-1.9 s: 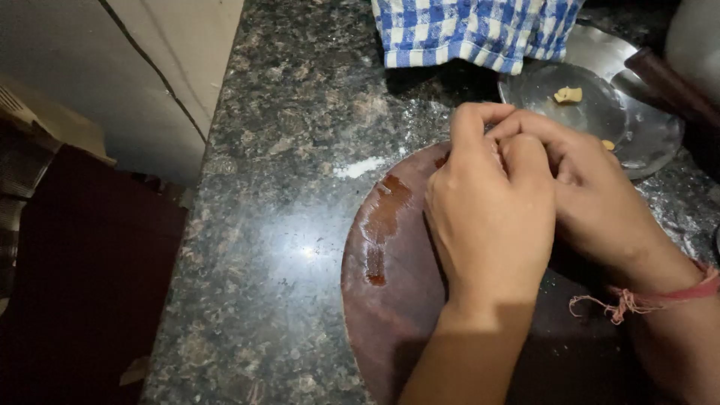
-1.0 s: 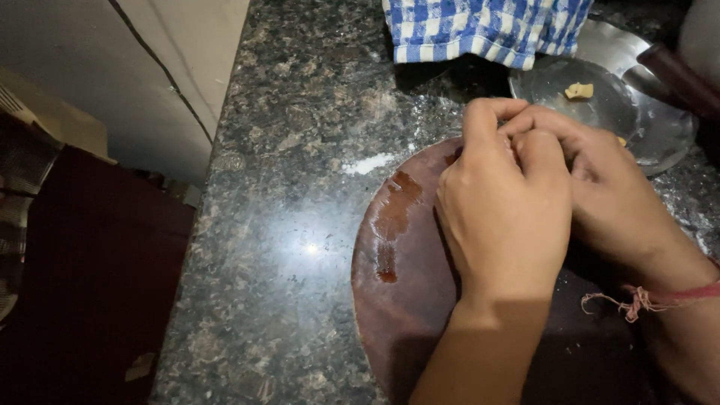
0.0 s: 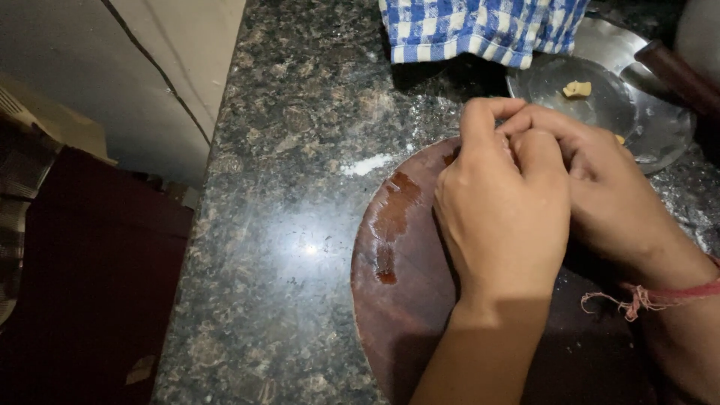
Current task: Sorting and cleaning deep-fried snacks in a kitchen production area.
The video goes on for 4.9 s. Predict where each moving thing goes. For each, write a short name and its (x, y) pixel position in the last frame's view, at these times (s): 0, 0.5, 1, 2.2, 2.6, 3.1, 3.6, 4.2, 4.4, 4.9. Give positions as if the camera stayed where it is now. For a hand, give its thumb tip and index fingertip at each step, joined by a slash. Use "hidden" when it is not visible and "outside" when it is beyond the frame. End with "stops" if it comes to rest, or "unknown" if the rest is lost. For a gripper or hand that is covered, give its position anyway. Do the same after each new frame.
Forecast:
left hand: (528, 130)/(514, 107) (527, 133)/(514, 110) (529, 132)/(515, 108) (532, 134)/(518, 110) (538, 128)/(522, 105) (580, 81)/(568, 80) unknown
right hand: (516, 165)/(501, 153) (516, 166)/(499, 156) (517, 168)/(500, 158) (521, 167)/(503, 159) (523, 173)/(506, 155) (651, 134)/(615, 120) unknown

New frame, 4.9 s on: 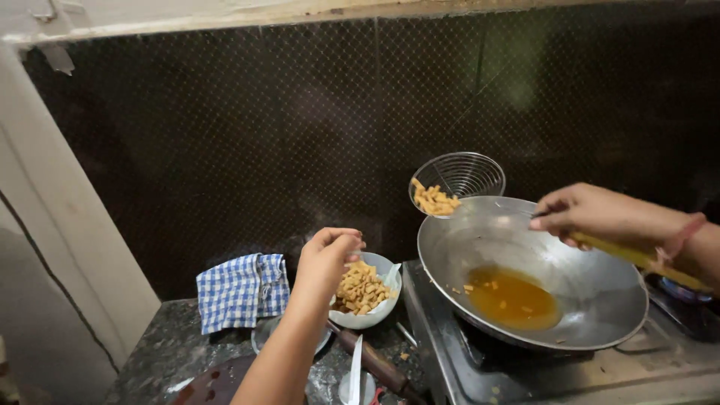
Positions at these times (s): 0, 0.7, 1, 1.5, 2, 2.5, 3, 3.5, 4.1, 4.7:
wire skimmer with yellow handle: (464, 185) (392, 218) (365, 243) (362, 237) (364, 240) (414, 175) (551, 246) (539, 267) (498, 253) (489, 261)
larger scoop of fried snacks: (434, 200) (393, 232) (369, 251) stops
small scoop of fried snacks: (497, 295) (497, 295) (497, 295) (497, 295) (497, 295) (497, 295) (497, 295) (497, 295) (472, 257) (465, 266)
left hand: (352, 239)/(358, 234) (325, 233)/(333, 243) (328, 246)/(341, 252) (326, 246)/(343, 246) (314, 247)/(332, 253) (324, 239)/(332, 246) (384, 221)/(390, 226) (383, 225)/(391, 231) stops
right hand: (524, 227)/(534, 233) (443, 217)/(448, 220) (408, 232)/(409, 232) (406, 227)/(411, 227) (404, 232)/(411, 233) (499, 139)/(481, 142) (597, 180)/(602, 177) (588, 205)/(588, 211) (589, 207)/(565, 209) (567, 209)/(549, 218)

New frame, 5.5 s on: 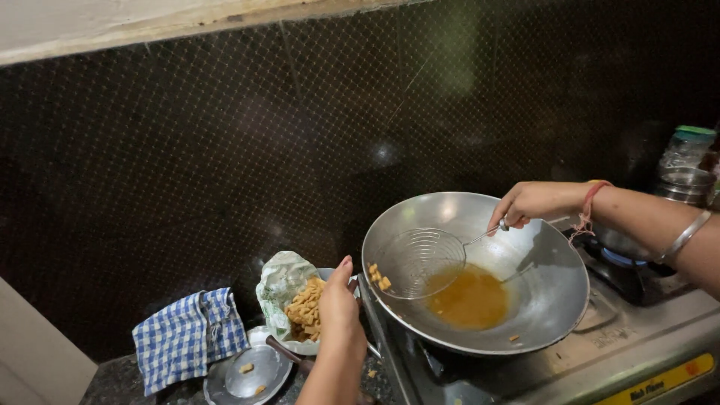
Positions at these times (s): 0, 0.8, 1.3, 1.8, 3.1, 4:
wire skimmer with yellow handle: (423, 262) (421, 258) (431, 238) (438, 237) (454, 250) (455, 246)
small scoop of fried snacks: (379, 277) (378, 272) (385, 251) (393, 252) (411, 271) (410, 270)
left hand: (344, 264)/(351, 254) (338, 256)/(355, 254) (332, 249)/(345, 247) (333, 249)/(338, 243) (327, 257)/(329, 249) (323, 255)/(330, 245)
right hand: (511, 224)/(493, 233) (512, 233)/(493, 242) (526, 214)/(506, 223) (536, 210)/(516, 218) (557, 216)/(539, 219) (561, 215)/(543, 221)

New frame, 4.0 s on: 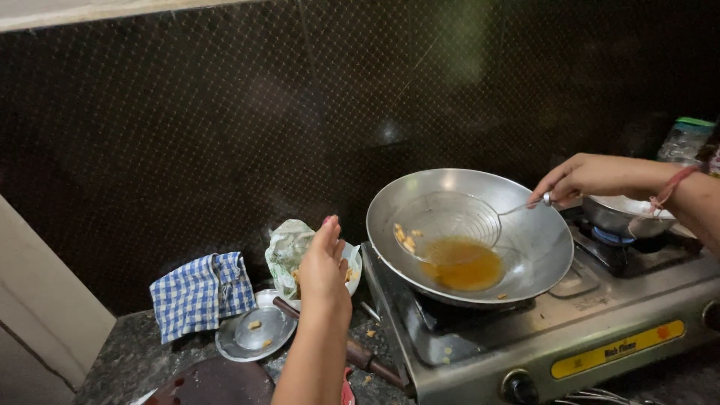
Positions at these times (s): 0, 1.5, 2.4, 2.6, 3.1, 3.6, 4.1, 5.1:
small scoop of fried snacks: (406, 237) (403, 231) (400, 236) (398, 228) (402, 222) (407, 224) (409, 229) (411, 234)
left hand: (326, 225)/(333, 219) (244, 224)/(284, 216) (287, 229)/(299, 219) (289, 230)/(299, 220) (290, 229)/(300, 219) (293, 226)/(308, 217) stops
right hand: (553, 199)/(536, 206) (532, 196)/(535, 208) (525, 196)/(526, 209) (529, 200)/(530, 211) (531, 194)/(535, 206) (536, 190)/(538, 205) (538, 195)/(547, 207) (541, 198)/(547, 210)

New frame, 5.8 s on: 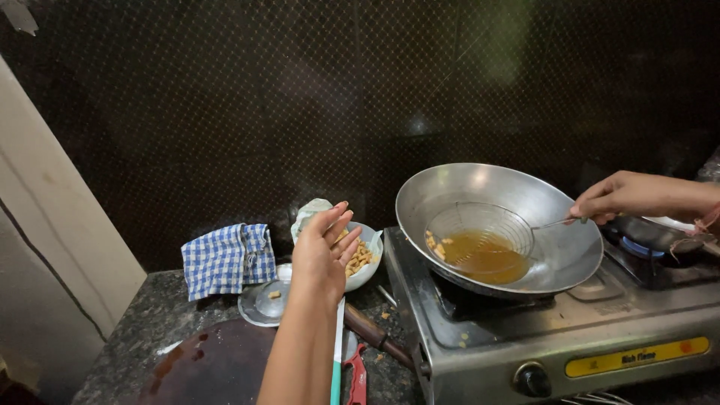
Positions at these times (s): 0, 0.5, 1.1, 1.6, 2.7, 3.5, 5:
wire skimmer with yellow handle: (483, 237) (484, 239) (485, 228) (487, 228) (487, 228) (486, 220) (498, 217)
small scoop of fried snacks: (436, 245) (439, 247) (439, 234) (441, 236) (442, 234) (441, 229) (453, 222)
right hand: (565, 213)/(574, 223) (570, 216)/(578, 224) (576, 209)/(581, 221) (576, 209)/(579, 219) (574, 203)/(579, 216) (575, 197)/(579, 212) (589, 198)/(597, 211)

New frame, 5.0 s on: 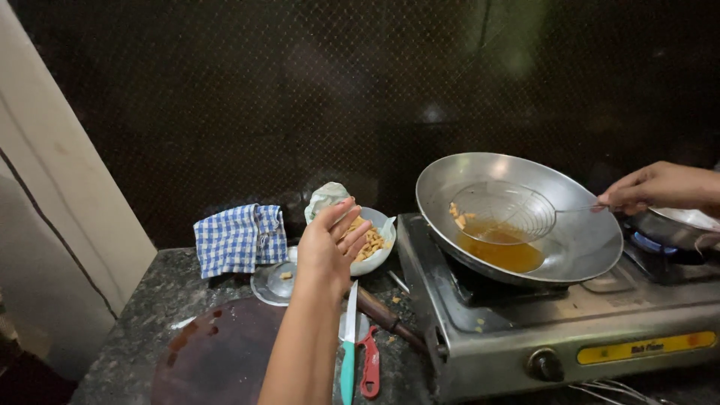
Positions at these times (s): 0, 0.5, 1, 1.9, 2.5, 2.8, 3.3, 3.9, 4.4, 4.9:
wire skimmer with yellow handle: (505, 213) (454, 179) (423, 193) (573, 138) (569, 191) (566, 202) (561, 193) stops
small scoop of fried snacks: (459, 216) (419, 185) (420, 219) stops
larger pale dough piece: (286, 276) (286, 276) (286, 276) (286, 276) (286, 276) (286, 276) (286, 276) (286, 276) (322, 224) (328, 237)
left hand: (338, 208)/(350, 201) (326, 209)/(341, 204) (316, 217)/(332, 214) (308, 231)/(326, 228) (311, 232)/(328, 230) (313, 234)/(330, 231) (310, 248)/(326, 246) (314, 271)/(329, 272) (311, 282)/(324, 285) (313, 286)/(327, 288)
right hand: (599, 198)/(606, 211) (543, 170)/(541, 168) (467, 167)/(473, 176) (643, 191)/(655, 184) (657, 225)/(650, 211) (656, 231)/(646, 218) (448, 201)/(447, 193) (363, 277)/(363, 273) (360, 265)/(355, 260) (361, 267)/(359, 265)

